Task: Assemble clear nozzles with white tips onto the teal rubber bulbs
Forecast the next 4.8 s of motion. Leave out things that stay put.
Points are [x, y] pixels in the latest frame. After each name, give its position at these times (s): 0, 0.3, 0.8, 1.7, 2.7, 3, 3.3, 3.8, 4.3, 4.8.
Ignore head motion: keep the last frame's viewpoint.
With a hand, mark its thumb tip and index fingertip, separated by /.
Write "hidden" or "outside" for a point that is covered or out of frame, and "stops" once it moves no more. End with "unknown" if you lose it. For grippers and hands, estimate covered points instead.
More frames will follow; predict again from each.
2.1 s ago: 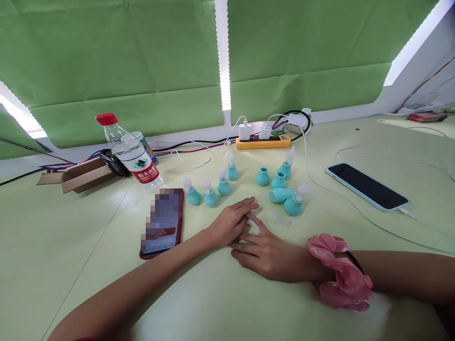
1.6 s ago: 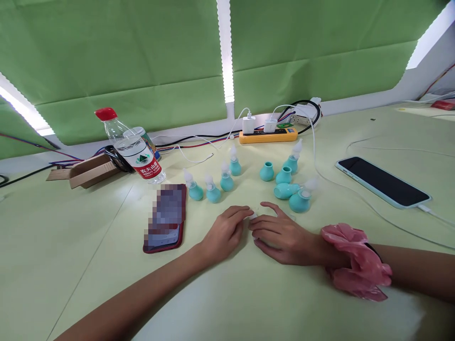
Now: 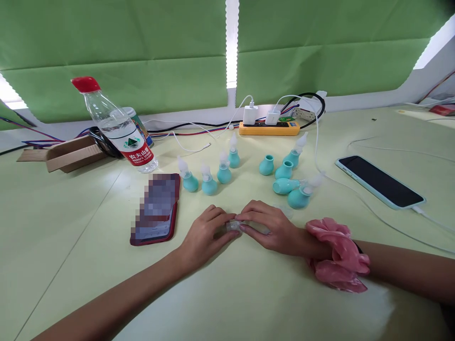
left hand: [237, 232]/[236, 220] [236, 234]/[228, 225] [233, 229]/[236, 226] [234, 231]/[236, 230] [232, 232]/[235, 225] [233, 232]/[235, 225] [233, 232]/[234, 225] [233, 233]/[238, 229] stops

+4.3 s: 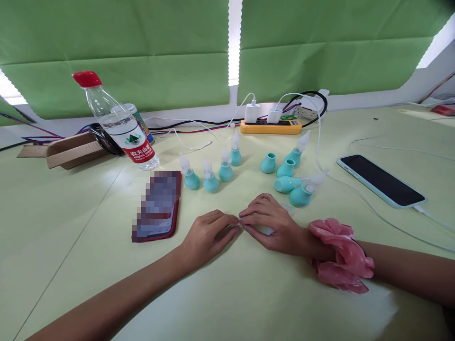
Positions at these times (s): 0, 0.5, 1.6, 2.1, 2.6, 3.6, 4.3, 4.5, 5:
teal rubber bulb: [269, 165] [269, 165] [268, 164] [266, 198] [264, 218] [263, 233] [261, 252] [202, 237] [215, 246]
clear plastic nozzle: [240, 224] [242, 223] [243, 227] [233, 218] [229, 217] [235, 237] [230, 235] [188, 202] [225, 213]
left hand: [236, 229]/[240, 226] [236, 230]/[241, 227] [237, 233]/[241, 224] [229, 227]/[234, 211] [228, 226]/[231, 207] [244, 252]/[248, 259] [234, 248]/[248, 224] [190, 198]/[209, 207] [230, 215]/[235, 212]
right hand: [246, 226]/[241, 226] [246, 225]/[240, 224] [271, 163]/[268, 156] [270, 205]/[283, 191] [264, 228]/[254, 218] [245, 257]/[245, 232] [251, 255]/[230, 229] [261, 214]/[251, 199] [270, 205]/[268, 203]

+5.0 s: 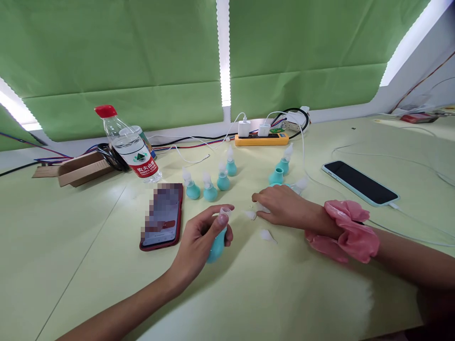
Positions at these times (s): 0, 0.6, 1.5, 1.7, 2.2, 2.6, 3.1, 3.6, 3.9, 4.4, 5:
teal rubber bulb: [217, 244] [217, 237] [218, 242] [221, 246] [216, 246] [216, 252] [214, 225] [218, 212] stops
clear plastic nozzle: [224, 216] [233, 230] [231, 232] [233, 236] [234, 243] [234, 243] [224, 217] [211, 202] [216, 201] stops
clear plastic nozzle: hidden hidden hidden hidden hidden hidden hidden [262, 210] [260, 202] [282, 254] [266, 223]
white silicone tip: [250, 215] [249, 214] [238, 228] [241, 231] [246, 239] [244, 237] [234, 212] [209, 195] [215, 194] stops
left hand: [227, 217]/[232, 216] [243, 243]/[233, 228] [232, 236]/[233, 225] [234, 241]/[235, 228] [242, 256]/[242, 249] [238, 252]/[244, 245] [228, 221]/[231, 216] [216, 203]/[211, 182] [235, 227]/[241, 206] [252, 217]/[258, 211] [261, 219]/[264, 209]
right hand: [264, 210]/[263, 208] [249, 221]/[248, 215] [251, 237]/[248, 231] [255, 239]/[251, 236] [254, 249]/[250, 242] [252, 249]/[254, 245] [244, 216]/[235, 208] [268, 212]/[259, 210] [264, 211]/[254, 204] [286, 251]/[272, 248] [269, 231]/[264, 217]

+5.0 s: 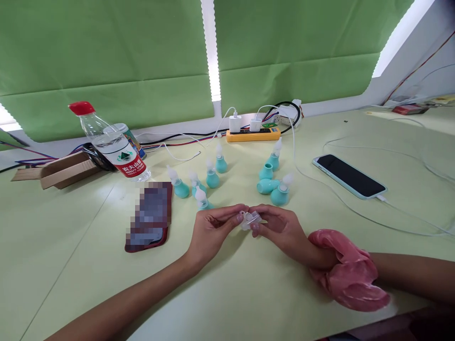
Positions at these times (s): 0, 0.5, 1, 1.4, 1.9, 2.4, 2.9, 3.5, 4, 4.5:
teal rubber bulb: [266, 172] [266, 172] [266, 172] [266, 172] [266, 172] [266, 172] [266, 172] [261, 162] [260, 229] [259, 225]
clear plastic nozzle: [250, 221] [251, 220] [252, 220] [254, 219] [253, 222] [251, 229] [245, 236] [220, 224] [207, 227] [215, 227]
left hand: [244, 218]/[248, 207] [244, 223]/[245, 209] [243, 227]/[253, 218] [246, 226]/[256, 217] [247, 217]/[251, 213] [250, 223]/[254, 225] [246, 239]/[240, 232] [222, 239]/[222, 201] [213, 245]/[209, 209] [217, 247]/[213, 223]
right hand: [253, 229]/[249, 215] [253, 230]/[247, 215] [253, 228]/[247, 213] [254, 226]/[248, 215] [254, 230]/[249, 215] [251, 237]/[242, 222] [270, 168]/[267, 158] [260, 173]/[254, 167] [234, 242]/[234, 232] [243, 224]/[236, 219]

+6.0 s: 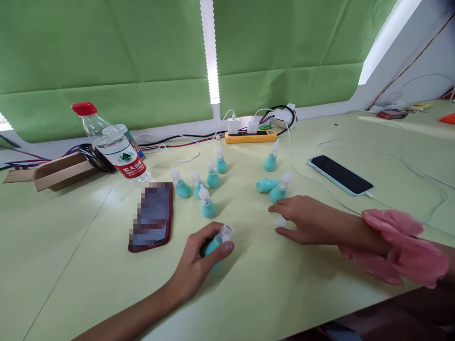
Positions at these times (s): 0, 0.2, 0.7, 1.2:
teal rubber bulb: [214, 247] [219, 260] [214, 257] [211, 257]
clear plastic nozzle: [226, 233] [235, 250] [228, 243] [224, 241]
white silicone tip: [280, 223] [267, 221] [234, 237] [230, 234]
left hand: [231, 242]/[231, 241] [238, 256]/[241, 249] [232, 252]/[233, 239] [230, 248]/[228, 235]
right hand: [278, 226]/[275, 220] [270, 228]/[267, 226] [241, 240]/[238, 236] [238, 240]/[232, 236]

